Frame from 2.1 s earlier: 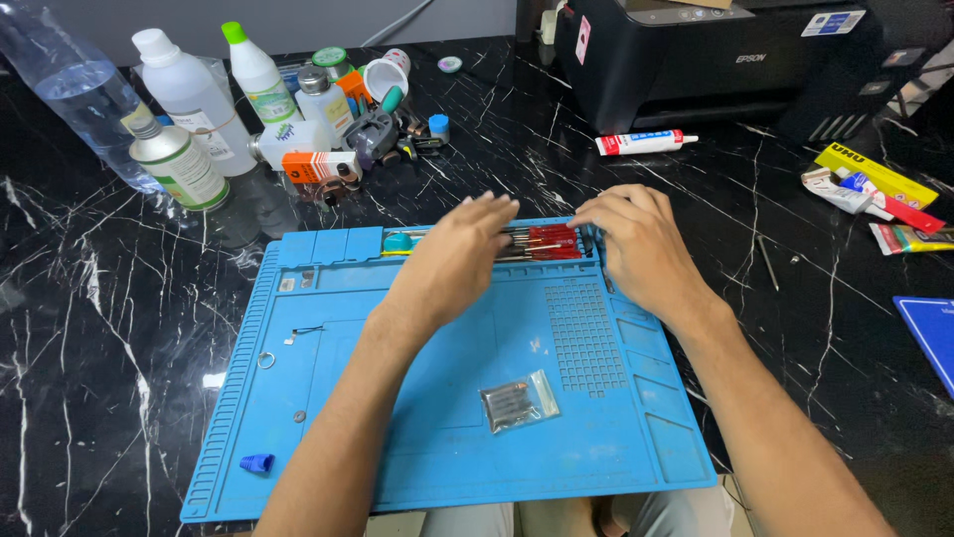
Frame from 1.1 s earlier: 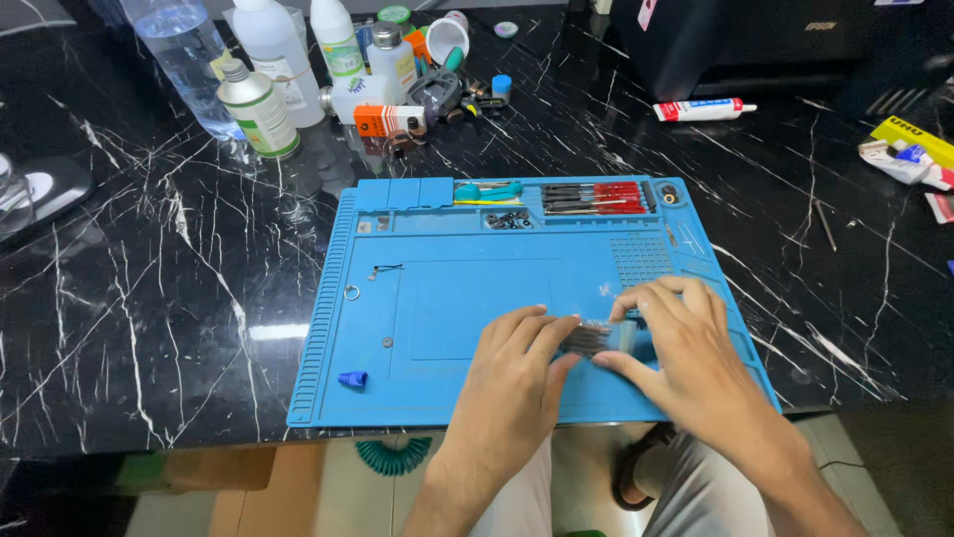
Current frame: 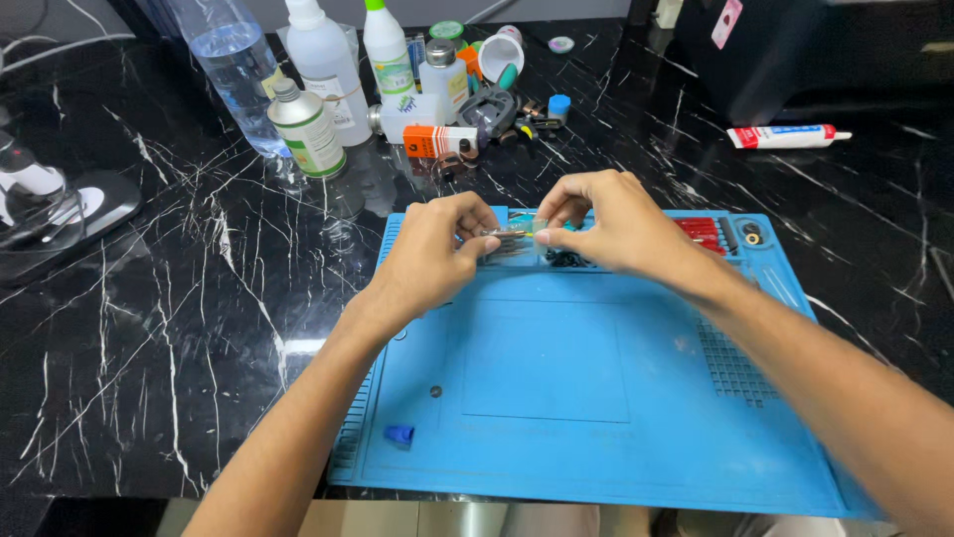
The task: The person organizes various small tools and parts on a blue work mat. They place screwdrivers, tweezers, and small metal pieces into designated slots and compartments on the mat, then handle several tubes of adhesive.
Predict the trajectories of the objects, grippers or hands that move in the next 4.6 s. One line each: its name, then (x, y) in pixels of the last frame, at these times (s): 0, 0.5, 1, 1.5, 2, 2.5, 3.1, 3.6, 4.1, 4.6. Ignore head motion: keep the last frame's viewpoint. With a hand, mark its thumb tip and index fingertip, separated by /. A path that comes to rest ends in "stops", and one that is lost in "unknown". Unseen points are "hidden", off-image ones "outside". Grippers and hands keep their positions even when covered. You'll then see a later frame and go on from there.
small clear bag of metal bits: (514, 239) (502, 248) (503, 250) (494, 247) (494, 247) (509, 250) (525, 231) (618, 207) (581, 219) (565, 227)
short black flex cable: (434, 306) (434, 306) (434, 306) (434, 306) (446, 291) (501, 310) stops
left hand: (492, 241)/(498, 227) (475, 245)/(479, 235) (474, 243)/(477, 237) (418, 292)/(429, 275) (431, 297)/(437, 290) (485, 266)/(495, 249) (505, 235)/(510, 227) (602, 205)/(606, 193) (564, 230)/(564, 213) (547, 230)/(552, 213)
right hand: (542, 242)/(535, 225) (524, 241)/(523, 234) (532, 241)/(523, 231) (529, 285)/(516, 260) (576, 271)/(569, 251) (614, 255)/(603, 236) (640, 225)/(629, 217) (645, 211)/(638, 190) (599, 211)/(588, 195) (582, 212)/(572, 200)

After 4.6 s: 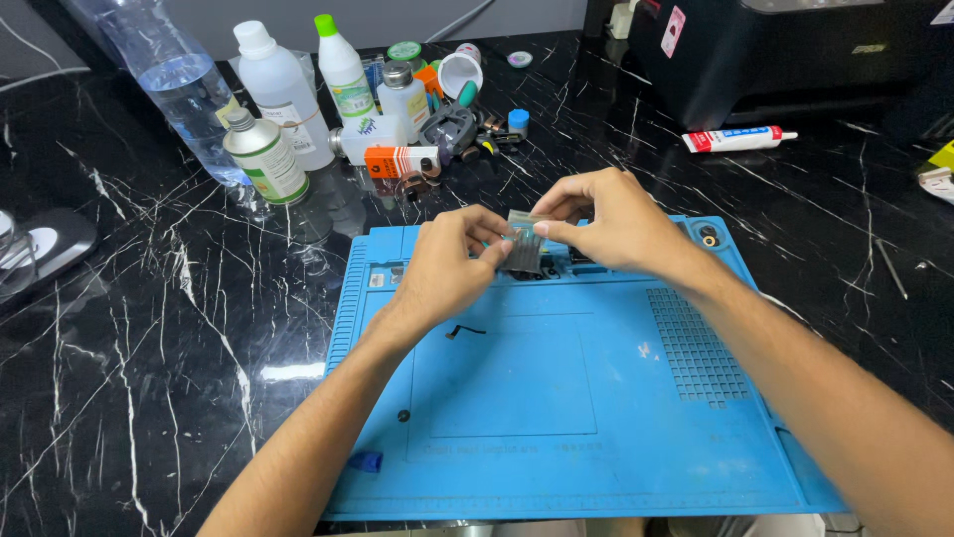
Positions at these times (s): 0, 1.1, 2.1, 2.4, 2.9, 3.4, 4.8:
small clear bag of metal bits: (523, 243) (456, 265) (668, 274) (737, 272) (737, 280) (736, 277) (730, 282)
left hand: (506, 247)/(511, 230) (435, 267)/(430, 256) (651, 317)/(652, 280) (701, 326)/(703, 280) (731, 332)/(727, 295) (741, 329)/(728, 297) (715, 378)/(709, 334)
right hand: (540, 228)/(529, 216) (478, 259)/(472, 239) (675, 248)/(662, 230) (735, 245)/(725, 230) (745, 277)/(739, 262) (747, 278)/(730, 256) (807, 336)/(757, 315)

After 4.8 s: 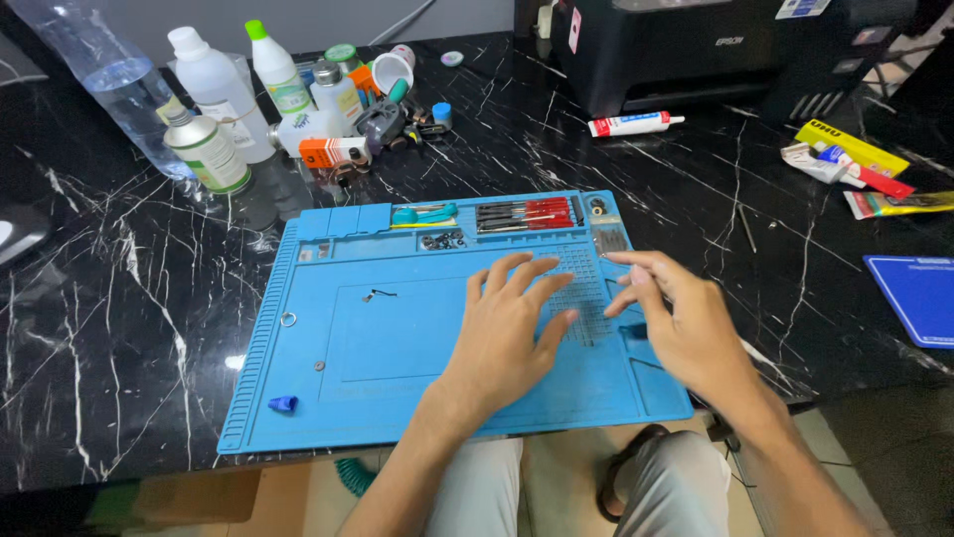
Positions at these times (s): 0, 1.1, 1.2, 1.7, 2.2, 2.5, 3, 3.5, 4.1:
small blue plastic cap: (283, 404) (280, 404) (282, 403) (498, 372) (558, 376) (542, 360) (422, 348) (402, 344) (402, 344)
small silver ring: (288, 319) (288, 319) (288, 319) (288, 319) (288, 319) (288, 319) (288, 321) (345, 337) (429, 359)
left hand: (569, 315)/(569, 280) (297, 406)/(282, 371) (294, 404)/(289, 378) (486, 367)/(497, 346) (540, 373)/(549, 347) (385, 340)/(385, 309) (281, 335)/(278, 303) (302, 338)/(294, 303) (401, 371)/(373, 318)
right hand: (637, 274)/(603, 262) (444, 389)/(435, 362) (441, 388)/(432, 363) (501, 384)/(497, 363) (555, 389)/(557, 372) (545, 372)/(534, 352) (419, 363)/(414, 342) (438, 346)/(396, 321) (421, 359)/(420, 356)

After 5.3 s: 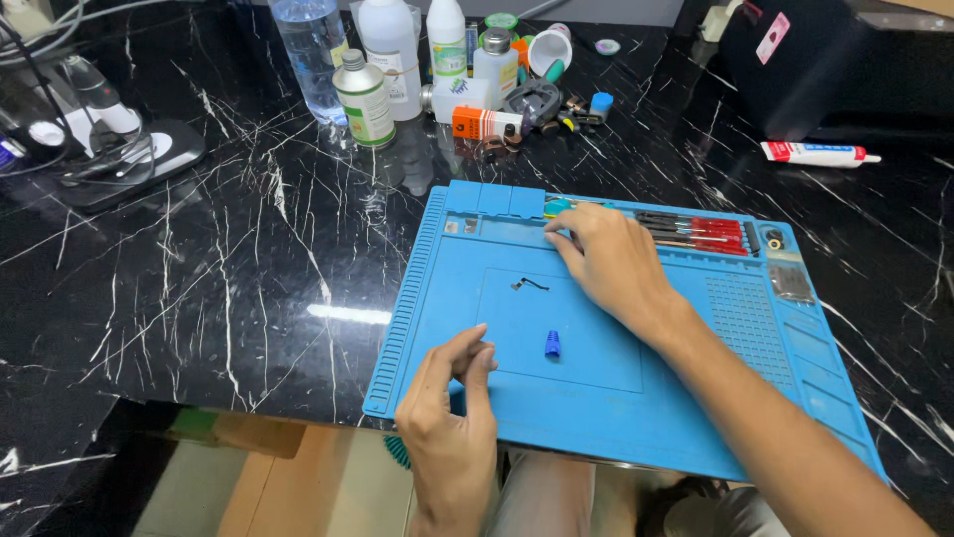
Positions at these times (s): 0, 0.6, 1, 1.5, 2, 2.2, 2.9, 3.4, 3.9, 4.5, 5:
small blue plastic cap: (552, 345) (552, 345) (552, 345) (552, 345) (552, 345) (552, 345) (552, 345) (552, 345) (552, 345) (552, 345) (619, 348)
small round metal disc: (484, 348) (535, 268) (578, 277) (758, 338) outside hidden hidden hidden hidden outside outside
short black flex cable: (529, 283) (553, 260) (594, 260) (852, 312) outside outside outside hidden hidden hidden hidden
left hand: (484, 353)/(485, 331) (541, 276)/(534, 244) (583, 282)/(568, 245) (766, 344)/(752, 305) outside outside outside outside (932, 310)/(932, 267) (740, 327)/(743, 293) (623, 356)/(617, 341)
right hand: (552, 237)/(551, 235) (571, 266)/(569, 267) (607, 273)/(601, 271) (883, 337)/(881, 331) outside outside outside outside outside (793, 356)/(791, 310) (681, 368)/(666, 346)

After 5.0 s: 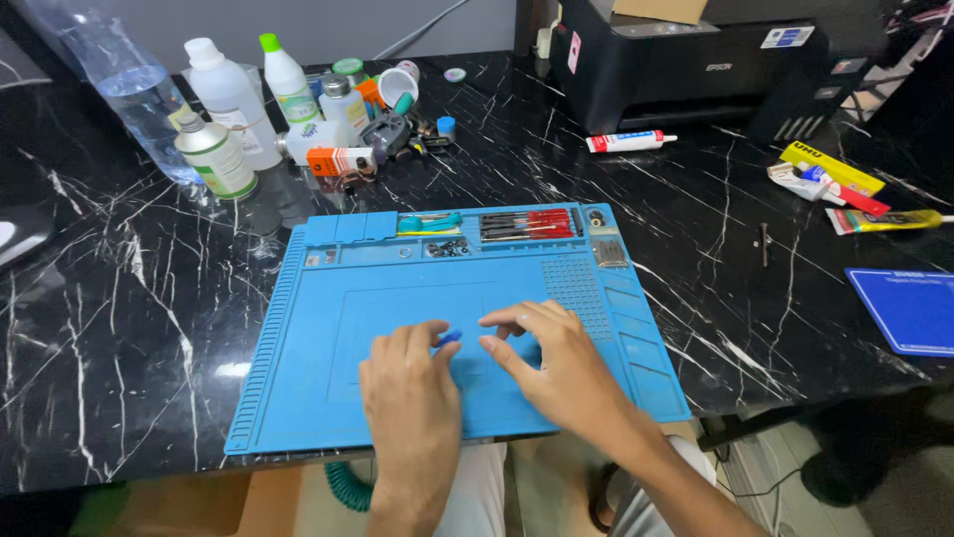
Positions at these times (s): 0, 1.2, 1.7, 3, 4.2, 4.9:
small blue plastic cap: (447, 339) (741, 281) (748, 276) stops
blue silicone work mat: (455, 322) (455, 322) (455, 322) (461, 319) (467, 306) (471, 307)
left hand: (451, 345)/(446, 333) (624, 352)/(618, 314) (690, 415)/(645, 353) (287, 350)/(279, 332) (315, 346)/(302, 332) (335, 347)/(318, 333)
right hand: (484, 344)/(478, 328) (757, 282)/(752, 271) (660, 325)/(653, 314) (645, 311)/(649, 302) (643, 303)/(650, 286) (646, 313)/(653, 287)

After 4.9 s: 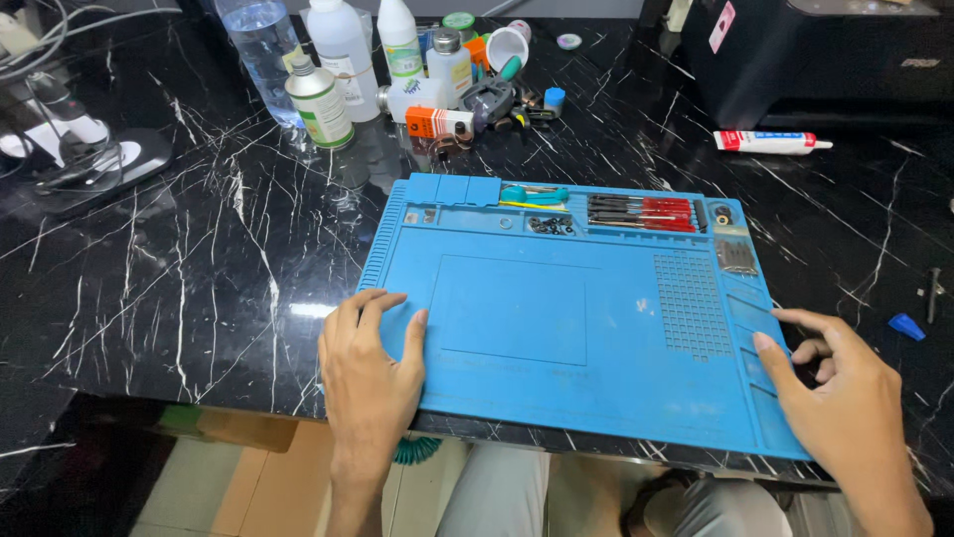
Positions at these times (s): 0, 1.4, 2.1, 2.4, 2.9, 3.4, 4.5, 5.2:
left hand: (419, 318)/(403, 300) (420, 321)/(402, 303) (415, 318)/(392, 297) (425, 313)/(379, 289) (426, 314)/(383, 290) (579, 413)/(558, 382) (702, 457)/(679, 421) (717, 450)/(711, 441)

